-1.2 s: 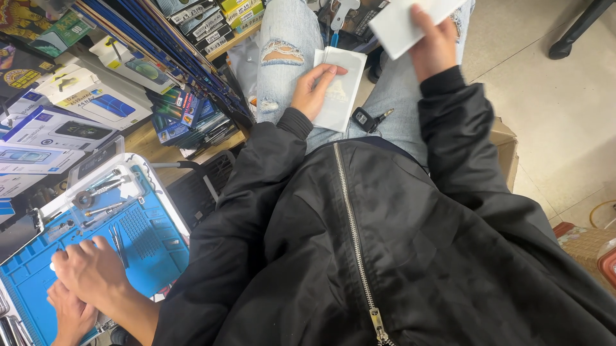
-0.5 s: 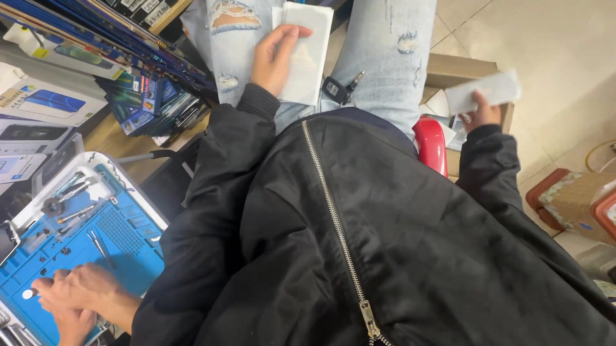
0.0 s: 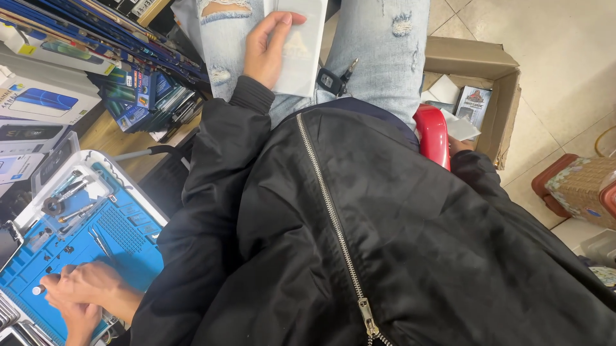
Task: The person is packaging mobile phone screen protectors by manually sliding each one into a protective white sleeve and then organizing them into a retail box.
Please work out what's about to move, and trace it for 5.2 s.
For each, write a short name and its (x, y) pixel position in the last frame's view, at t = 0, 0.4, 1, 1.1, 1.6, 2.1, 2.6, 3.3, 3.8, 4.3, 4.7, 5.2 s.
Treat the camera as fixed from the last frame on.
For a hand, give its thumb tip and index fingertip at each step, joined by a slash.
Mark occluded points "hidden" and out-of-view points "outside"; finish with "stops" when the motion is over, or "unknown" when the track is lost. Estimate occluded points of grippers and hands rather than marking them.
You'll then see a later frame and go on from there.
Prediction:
white protective sleeve: (297, 44) (298, 49) (297, 40) (295, 39) (294, 30) (288, 1) (294, 5) (298, 3) outside (281, 21) (281, 27) (272, 24)
left hand: (286, 16)/(302, 23) (284, 32)/(298, 19) (285, 26)/(288, 16) (283, 24)/(285, 15) (275, 20)/(270, 1) (282, 22)/(284, 12) (286, 25)/(289, 15) (285, 25)/(293, 20) (278, 18)/(283, 17) (279, 19)/(289, 19) (284, 24)/(291, 18) (275, 17)/(283, 16)
right hand: (447, 135)/(451, 137) (463, 113)/(456, 119) outside outside outside outside outside outside outside outside outside outside

